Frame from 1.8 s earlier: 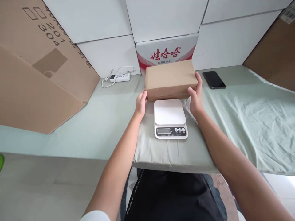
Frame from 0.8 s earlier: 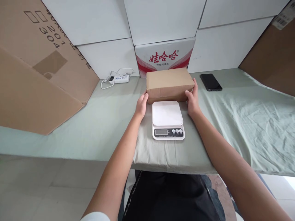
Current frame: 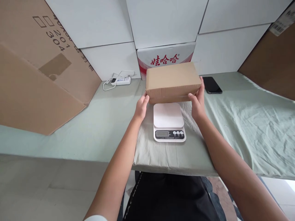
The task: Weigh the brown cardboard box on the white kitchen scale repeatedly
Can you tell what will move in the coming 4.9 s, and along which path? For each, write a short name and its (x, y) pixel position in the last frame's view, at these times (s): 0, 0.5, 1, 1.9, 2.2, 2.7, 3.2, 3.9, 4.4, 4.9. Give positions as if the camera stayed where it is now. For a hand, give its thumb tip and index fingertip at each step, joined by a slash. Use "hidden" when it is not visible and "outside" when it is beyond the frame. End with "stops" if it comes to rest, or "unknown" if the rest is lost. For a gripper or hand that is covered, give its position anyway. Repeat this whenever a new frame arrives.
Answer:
brown cardboard box: (173, 83) (179, 99) (176, 102) (174, 77) (169, 85) (169, 88) (169, 89) (176, 98) (174, 102) (174, 102)
left hand: (148, 94)/(152, 91) (145, 122)/(150, 108) (146, 122)/(151, 109) (133, 90)/(144, 88) (143, 90)/(149, 91) (146, 93)/(150, 93) (148, 92)/(151, 92) (146, 116)/(149, 108) (146, 121)/(150, 116) (146, 122)/(151, 115)
right hand: (188, 95)/(198, 76) (189, 129)/(216, 99) (186, 125)/(207, 99) (192, 97)/(204, 71) (178, 96)/(189, 80) (180, 94)/(192, 80) (183, 95)/(191, 80) (192, 123)/(210, 94) (190, 123)/(205, 97) (190, 121)/(204, 97)

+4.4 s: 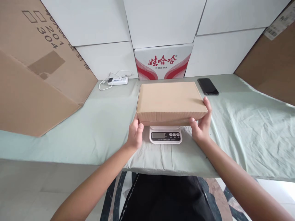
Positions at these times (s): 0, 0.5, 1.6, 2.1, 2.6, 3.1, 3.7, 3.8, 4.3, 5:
brown cardboard box: (171, 103) (171, 103) (164, 85) (165, 89) (165, 89) (165, 88) (169, 102) (168, 101) (169, 104) (169, 104)
left hand: (141, 122)/(147, 117) (142, 124)/(147, 116) (146, 94)/(144, 87) (148, 96)/(148, 89) (147, 96)/(146, 90) (148, 96)/(149, 90) (138, 127)/(142, 110) stops
right hand: (186, 125)/(201, 98) (187, 123)/(200, 99) (178, 93)/(186, 76) (179, 94)/(189, 79) (180, 95)/(190, 80) (179, 94)/(187, 81) (188, 123)/(202, 96) (188, 123)/(202, 96) (187, 120)/(198, 98) (190, 121)/(199, 99)

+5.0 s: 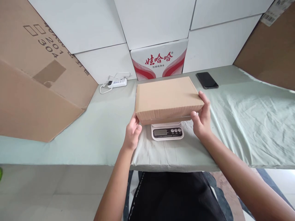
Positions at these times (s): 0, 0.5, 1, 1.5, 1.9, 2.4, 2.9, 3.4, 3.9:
brown cardboard box: (168, 101) (168, 99) (164, 77) (163, 86) stops
left hand: (140, 123)/(142, 108) (141, 124)/(143, 108) (133, 89)/(143, 85) (140, 93)/(145, 89) (139, 93)/(145, 89) (139, 93)/(145, 88) (139, 94)/(145, 89) (139, 93)/(147, 92) (141, 94)/(146, 92)
right hand: (189, 115)/(197, 93) (191, 114)/(197, 92) (186, 81)/(189, 64) (180, 89)/(184, 75) (180, 87)/(182, 75) unknown

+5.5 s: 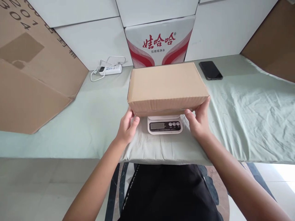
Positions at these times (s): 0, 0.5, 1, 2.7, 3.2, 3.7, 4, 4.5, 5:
brown cardboard box: (166, 90) (168, 90) (168, 90) (163, 74) (163, 74) (163, 72) (165, 64) (170, 86) (171, 88)
left hand: (138, 117)/(141, 107) (139, 117)/(141, 103) (135, 115)/(136, 99) unknown
right hand: (182, 115)/(196, 88) (184, 115)/(197, 90) (194, 117)/(211, 84) (181, 75)/(186, 63) (181, 78)/(186, 65) (177, 80)/(186, 61) (184, 88)/(201, 53) (191, 104)/(205, 79) (199, 101)/(204, 82)

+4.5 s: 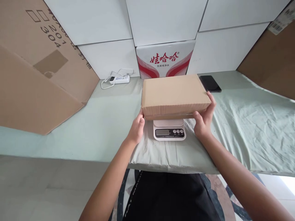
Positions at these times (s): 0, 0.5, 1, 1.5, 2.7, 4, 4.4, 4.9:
brown cardboard box: (175, 97) (176, 99) (174, 97) (170, 80) (168, 84) (170, 82) (172, 97) (174, 99)
left hand: (141, 116)/(151, 105) (141, 118)/(149, 105) (140, 114)/(150, 103) (141, 90)/(149, 85) (145, 91)/(151, 88) (140, 103)/(145, 92) (140, 122)/(146, 110) (141, 122)/(148, 111)
right hand: (193, 113)/(205, 92) (200, 111)/(204, 95) (204, 108)/(203, 92) (197, 80)/(193, 69) (186, 86)/(184, 81) (190, 98)/(201, 71) (192, 119)/(205, 94) (195, 116)/(205, 95)

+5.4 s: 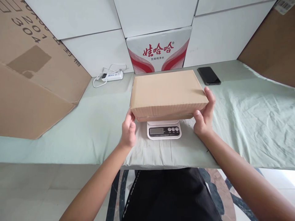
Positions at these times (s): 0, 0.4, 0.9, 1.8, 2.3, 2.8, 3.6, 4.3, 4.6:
brown cardboard box: (167, 96) (167, 96) (167, 83) (165, 81) (165, 81) (163, 81) (164, 80) (169, 91) (168, 95)
left hand: (132, 122)/(137, 106) (130, 120)/(136, 104) (125, 107)/(136, 95) (136, 86)/(144, 85) (136, 86)/(144, 84) (136, 87)/(141, 85) unknown
right hand: (193, 113)/(202, 87) (196, 113)/(203, 86) (203, 89)/(204, 63) (179, 87)/(192, 69) (179, 87)/(191, 67) (178, 87)/(188, 70) (178, 87)/(182, 73) (189, 111)/(205, 84) (188, 113)/(201, 89)

